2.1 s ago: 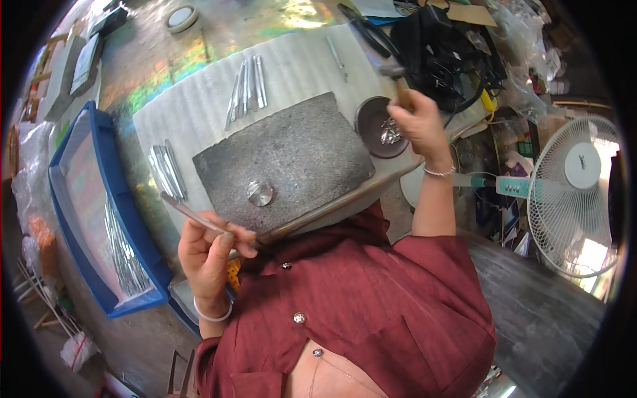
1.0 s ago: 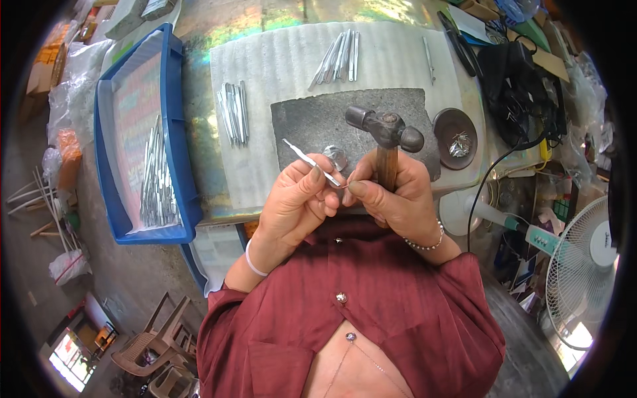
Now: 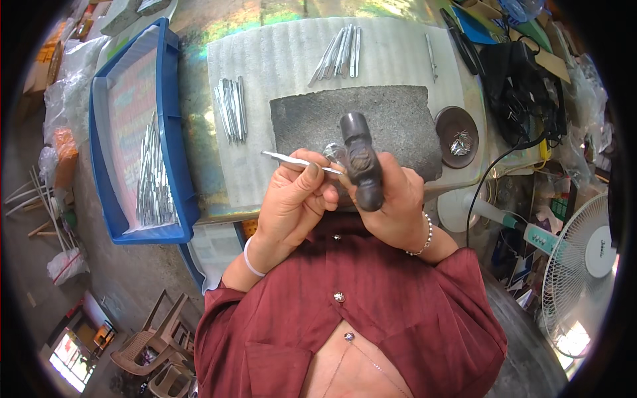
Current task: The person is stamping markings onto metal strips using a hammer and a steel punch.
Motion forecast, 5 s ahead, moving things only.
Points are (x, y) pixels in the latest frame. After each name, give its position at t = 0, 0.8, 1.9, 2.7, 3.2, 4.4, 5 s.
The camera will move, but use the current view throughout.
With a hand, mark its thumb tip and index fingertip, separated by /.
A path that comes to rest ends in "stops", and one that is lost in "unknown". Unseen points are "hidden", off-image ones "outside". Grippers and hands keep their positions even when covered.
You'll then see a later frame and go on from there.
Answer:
ball-peen hammer with wooden handle: (364, 169) (341, 150) (379, 149) (335, 223) (393, 213) (428, 273) (392, 117)
tapered silver metal strip: (303, 163) (271, 158) (298, 159) (338, 179) (344, 176) (338, 176) (274, 146)
left hand: (306, 162)/(320, 159) (299, 163)/(301, 156) (322, 159)/(325, 158) (340, 193)/(341, 168) (329, 173)/(341, 166) (329, 169)/(341, 166) (285, 150)/(305, 156)
right hand: (344, 183)/(355, 167) (340, 172)/(344, 139) (364, 166)/(367, 151) (345, 215)/(340, 200) (415, 236)/(405, 193) (445, 292)/(452, 255) (405, 146)/(403, 113)

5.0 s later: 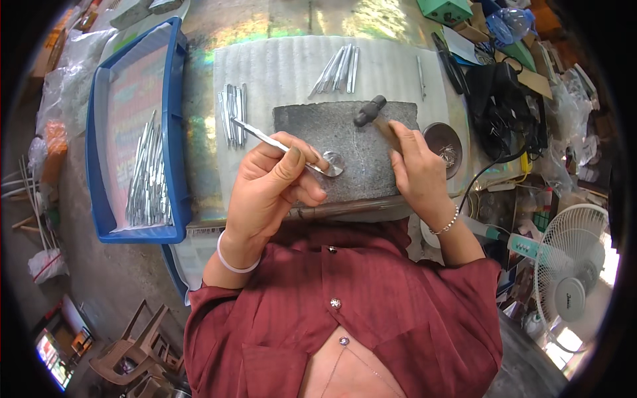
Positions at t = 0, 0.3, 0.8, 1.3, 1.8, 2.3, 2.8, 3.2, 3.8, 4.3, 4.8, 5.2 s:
tapered silver metal strip: (280, 145) (280, 137) (294, 172) (342, 173) (339, 182) (342, 181) (333, 208) (331, 203) (343, 220) (356, 221) (357, 222) (366, 216)
slim metal compass leg with thumbscrews: (421, 78) (421, 78) (427, 82) (359, 180) (352, 175) (354, 173) (337, 209) (335, 206) (344, 222) (358, 224) (359, 224) (367, 219)
left hand: (290, 149)/(308, 157) (305, 152)/(305, 135) (300, 174)/(307, 158) (338, 185)/(344, 169) (335, 200)/(340, 189) (336, 200)/(339, 191) (338, 183)/(337, 189) (342, 174)/(334, 184) (361, 198)/(352, 201) (371, 203)/(359, 209) (373, 207)/(361, 210) (383, 206)/(369, 209)
right hand: (394, 156)/(394, 125) (414, 117)/(418, 98) (427, 68)/(430, 59) (357, 179)/(358, 172) (342, 188)/(348, 173) (344, 188)/(351, 174) (343, 154)/(353, 167) (340, 147)/(349, 159) (366, 167)/(371, 180) (380, 171)/(379, 179) (384, 177)/(382, 186) (395, 176)/(391, 180)

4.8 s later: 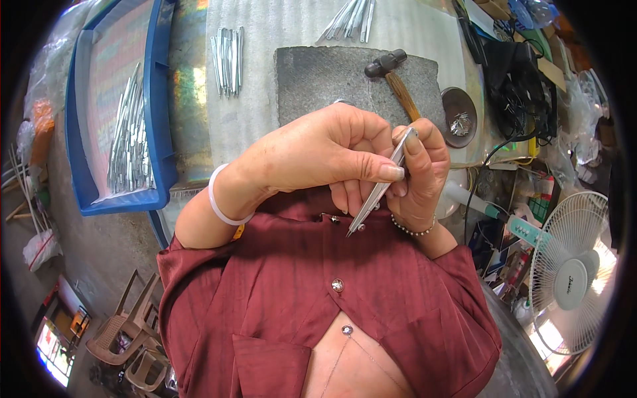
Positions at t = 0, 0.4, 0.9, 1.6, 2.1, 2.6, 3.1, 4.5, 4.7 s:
tapered silver metal strip: (379, 184) (388, 178) (394, 164) (388, 166) (384, 166) (383, 157) (323, 114) (334, 162) (326, 159)
slim metal compass leg with thumbscrews: (383, 187) (392, 181) (394, 168) (388, 171) (385, 171) (383, 162) (457, 64) (428, 33) (428, 33)
left hand: (400, 167)/(384, 171) (411, 167)/(392, 170) (419, 143)/(397, 153) (410, 147)/(389, 159) (408, 150)/(385, 158) (406, 138)/(383, 149) (331, 104)/(325, 112) (336, 185)/(335, 184) (331, 182)/(329, 185)
right hand: (412, 134)/(406, 144) (423, 134)/(417, 139) (421, 118)/(414, 130) (420, 122)/(403, 126) (419, 122)/(402, 124) (415, 119)/(402, 121) (460, 25)/(453, 34) (333, 134)/(339, 142) (321, 133)/(328, 142)

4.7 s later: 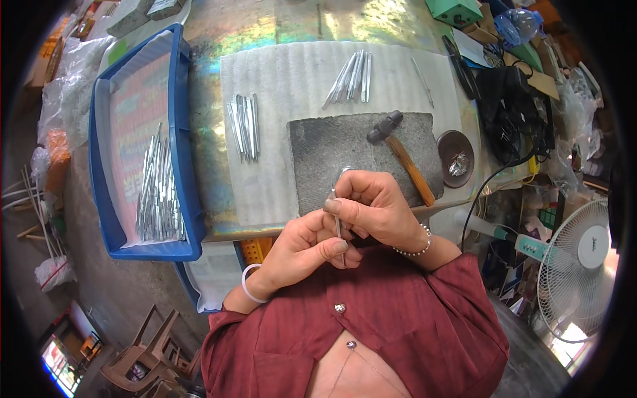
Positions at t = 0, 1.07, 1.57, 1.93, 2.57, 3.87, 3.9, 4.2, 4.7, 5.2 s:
ball-peen hammer with wooden handle: (400, 152) (400, 152) (400, 152) (400, 152) (400, 152) (400, 152) (400, 152) (402, 150) (460, 164) (457, 148)
tapered silver metal strip: (337, 223) (319, 202) (234, 163) (253, 132) hidden hidden hidden hidden hidden hidden
tapered silver metal strip: hidden hidden hidden hidden hidden hidden hidden (337, 85) (326, 89) (296, 145)
left hand: (343, 241)/(341, 242) (306, 223)/(305, 213) (219, 139)/(229, 136) (262, 106)/(251, 101) (260, 131)/(256, 107) (253, 158)/(232, 133) (252, 157)/(232, 133) (313, 89)/(309, 78) (322, 83)/(311, 78) (278, 153)/(273, 150)
right hand: (332, 203)/(338, 209) (321, 191)/(316, 194) (370, 196)/(362, 174) (403, 190)/(399, 180) (390, 188)/(389, 176) (414, 173)/(417, 158) (416, 171)/(419, 154) (414, 176)/(416, 147) (442, 178)/(449, 171) (456, 161)/(460, 153)

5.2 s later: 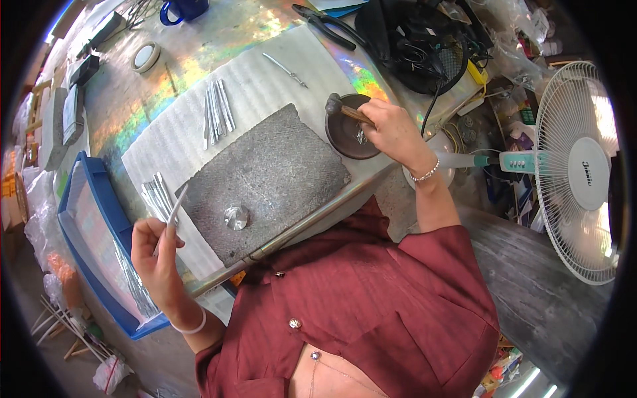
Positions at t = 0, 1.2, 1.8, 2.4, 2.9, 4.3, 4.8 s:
ball-peen hammer with wooden handle: (354, 113) (303, 143) (257, 196) (245, 196) (277, 183) (243, 257) (232, 252)
tapered silver metal strip: (172, 219) (200, 239) (217, 230) (211, 238) (202, 235) hidden (254, 226)
left hand: (170, 228)/(165, 228) (210, 241)/(221, 231) (216, 234)/(227, 222) (214, 240)/(222, 231) (223, 230)/(224, 225) (251, 237)/(250, 229) (239, 229)/(242, 221)
right hand: (366, 125)/(365, 114) (295, 179)/(300, 170) (246, 229)/(251, 221) (251, 232)/(241, 201) (274, 201)/(269, 186) (249, 268)/(237, 252) (278, 255)/(246, 229)

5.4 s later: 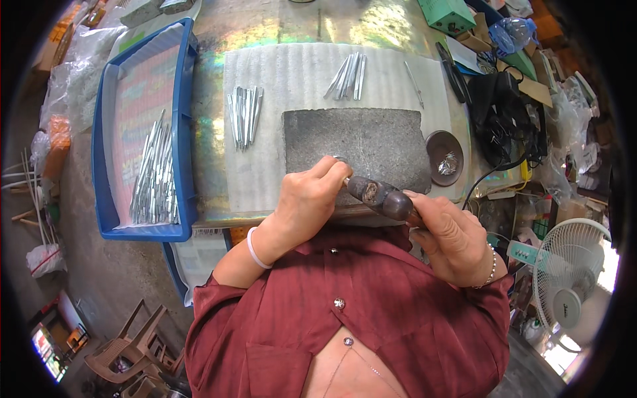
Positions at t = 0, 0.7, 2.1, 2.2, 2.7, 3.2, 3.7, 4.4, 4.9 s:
ball-peen hammer with wooden handle: (396, 207) (405, 215) (386, 147) stops
tapered silver metal strip: (345, 180) (347, 181) (277, 158) (286, 162) (346, 175) (347, 185) (344, 207) (354, 208) (370, 208)
slim metal compass leg with thumbscrews: (414, 85) (414, 85) (417, 85) (422, 86) (363, 177) (359, 179) (348, 208) (359, 210) (375, 211)
left hand: (334, 181)/(345, 175) (334, 179)/(344, 175) (288, 167)/(295, 160) (294, 167)/(301, 155) (343, 190)/(348, 171) (343, 200)/(348, 186) (347, 183)/(345, 188) (368, 176)/(355, 188) (390, 174)/(379, 192)
right hand: (414, 232)/(412, 194) (427, 245)/(425, 204) (414, 72)/(416, 65) (422, 73)/(423, 68) (361, 180)/(364, 167) (350, 188)/(359, 177) (352, 158)/(356, 166) (368, 155)/(369, 164) (395, 161)/(393, 173)

